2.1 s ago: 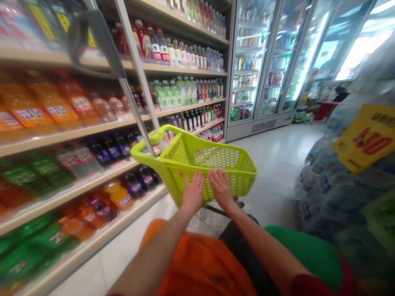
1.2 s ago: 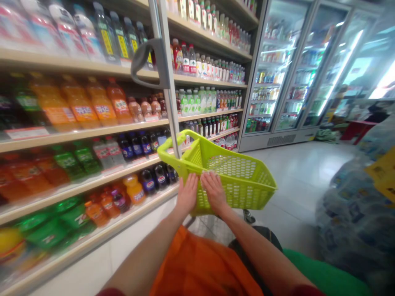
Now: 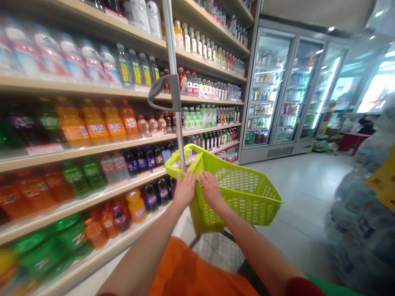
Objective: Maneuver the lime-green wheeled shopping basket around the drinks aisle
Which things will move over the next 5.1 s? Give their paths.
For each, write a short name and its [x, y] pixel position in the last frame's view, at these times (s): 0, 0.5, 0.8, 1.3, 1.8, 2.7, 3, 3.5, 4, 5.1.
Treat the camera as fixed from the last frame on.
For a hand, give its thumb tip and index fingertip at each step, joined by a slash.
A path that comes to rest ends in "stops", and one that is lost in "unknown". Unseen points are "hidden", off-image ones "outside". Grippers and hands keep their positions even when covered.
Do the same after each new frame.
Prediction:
crumpled whitish cleaning cloth: [203, 174] [205, 182] [213, 186] [218, 183] [229, 188] [271, 195] [263, 197] [267, 198] [265, 197] [231, 190]
left hand: [192, 187]/[196, 175] [195, 192]/[197, 178] [195, 196]/[198, 180] [205, 196]/[207, 182] [211, 201]/[215, 187] [220, 209]/[220, 192] [220, 210]/[220, 193] [219, 208]/[221, 192] [219, 209]/[222, 192] [212, 206]/[215, 189]
right hand: [206, 183]/[200, 174] [210, 189]/[204, 178] [217, 191]/[210, 182] [222, 191]/[216, 184] [231, 194]/[225, 186] [271, 197]/[267, 195] [263, 204]/[257, 194] [268, 202]/[263, 193] [270, 203]/[265, 193] [235, 198]/[229, 186]

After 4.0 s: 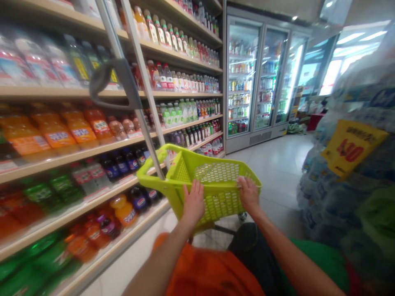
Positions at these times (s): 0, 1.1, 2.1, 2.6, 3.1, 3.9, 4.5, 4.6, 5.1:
crumpled whitish cleaning cloth: [241, 182] [210, 180] [192, 179] [195, 178] [199, 177] [215, 178] [225, 177] [227, 176] [243, 177]
left hand: [200, 200]/[202, 184] [193, 198]/[195, 182] [176, 196]/[178, 180] [169, 192]/[171, 175] [179, 189]/[181, 177] [198, 194]/[199, 180] [201, 193]/[202, 180] [203, 194]/[203, 180] [205, 196]/[207, 181]
right hand: [246, 186]/[241, 178] [214, 187]/[209, 177] [196, 186]/[189, 176] unknown

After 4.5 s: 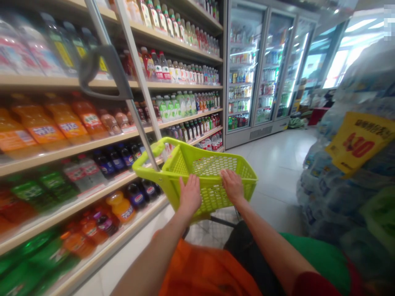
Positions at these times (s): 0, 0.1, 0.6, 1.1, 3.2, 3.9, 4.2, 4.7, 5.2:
lime-green wheeled shopping basket: [199, 177] [198, 177] [198, 177] [197, 177] [204, 183] [207, 177] [205, 184] [203, 180] [207, 181]
crumpled whitish cleaning cloth: [224, 173] [226, 173] [242, 173] [250, 175] [186, 174] [181, 171] [146, 118] [159, 157] [168, 171]
left hand: [197, 191]/[199, 177] [200, 192]/[200, 177] [202, 194]/[204, 178] [203, 196]/[204, 179] [157, 180]/[153, 164] [167, 182]/[173, 163] [165, 182]/[168, 168] [167, 187]/[165, 169] [166, 189]/[166, 171]
right hand: [222, 177]/[220, 171] [222, 178]/[221, 171] [244, 181]/[239, 172] [249, 178]/[247, 171] [189, 178]/[183, 170] [187, 176]/[177, 164] [158, 129]/[140, 109] [167, 164]/[156, 162] [175, 180]/[165, 176]

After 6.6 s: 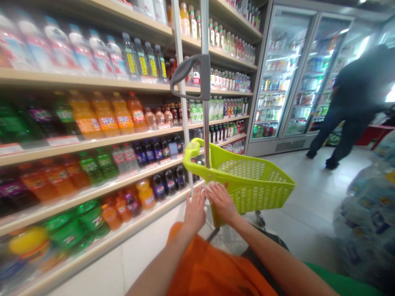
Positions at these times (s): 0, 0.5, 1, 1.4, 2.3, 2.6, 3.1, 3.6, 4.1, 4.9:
lime-green wheeled shopping basket: [238, 181] [238, 180] [237, 181] [237, 181] [234, 178] [230, 178] [238, 178] stops
crumpled whitish cleaning cloth: [209, 188] [214, 183] [234, 173] [232, 171] [246, 167] [254, 170] [260, 169] [258, 167] [244, 166] [237, 166]
left hand: [201, 209]/[204, 191] [199, 184]/[199, 167] [203, 175]/[202, 167] [218, 179]/[218, 169] [229, 180]/[224, 168] [244, 182]/[236, 168] [236, 178]/[229, 164] [226, 181]/[221, 164] [220, 182]/[217, 165] [218, 185]/[217, 166]
right hand: [214, 198]/[206, 191] [220, 193]/[210, 184] [238, 180]/[232, 169] [236, 180]/[231, 167] [249, 174]/[243, 164] [258, 177]/[249, 167] [263, 176]/[255, 168] [259, 175]/[252, 168] [248, 173]/[242, 160] [237, 170]/[232, 159]

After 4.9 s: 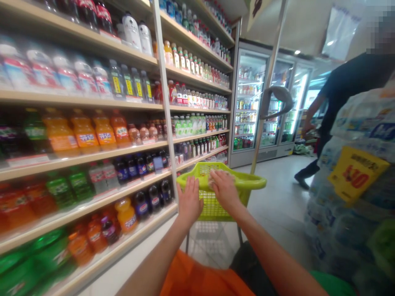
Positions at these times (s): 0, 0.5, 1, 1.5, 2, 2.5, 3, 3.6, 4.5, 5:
crumpled whitish cleaning cloth: [214, 178] [213, 179] [216, 178] [223, 178] [222, 179] [214, 180] [205, 179] [203, 179] [209, 178] [197, 176]
left hand: [200, 197]/[199, 179] [199, 198]/[197, 180] [197, 198]/[197, 180] [227, 188]/[226, 175] [224, 191]/[223, 178] [220, 186]/[216, 176] [206, 183]/[205, 176] [203, 182]/[203, 175] [206, 181]/[208, 175] [197, 178]/[199, 173]
right hand: [215, 181]/[210, 172] [215, 182]/[211, 171] [218, 182]/[214, 172] [233, 178]/[234, 166] [232, 182]/[229, 178] [234, 185]/[234, 172] [235, 187]/[234, 176] [231, 188]/[228, 179] stops

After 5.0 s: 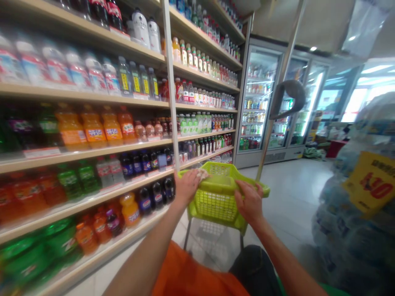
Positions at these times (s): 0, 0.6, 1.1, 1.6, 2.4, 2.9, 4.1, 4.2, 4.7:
crumpled whitish cleaning cloth: [201, 175] [215, 185] [235, 199] [246, 197] [223, 193] [220, 194] [210, 189] [217, 189] [206, 188]
left hand: [200, 177]/[202, 172] [212, 186]/[213, 181] [229, 198]/[231, 190] [242, 199]/[244, 190] [221, 193]/[223, 186] [216, 194]/[219, 187] [213, 196]/[214, 187] [218, 196]/[220, 187] [206, 194]/[209, 187]
right hand: [237, 190]/[234, 182] [251, 182]/[248, 177] [245, 186]/[237, 182] [256, 190]/[248, 183] [255, 194]/[250, 188] [247, 196]/[245, 188] [244, 190]/[241, 184] [243, 190]/[240, 185] [223, 196]/[220, 188]

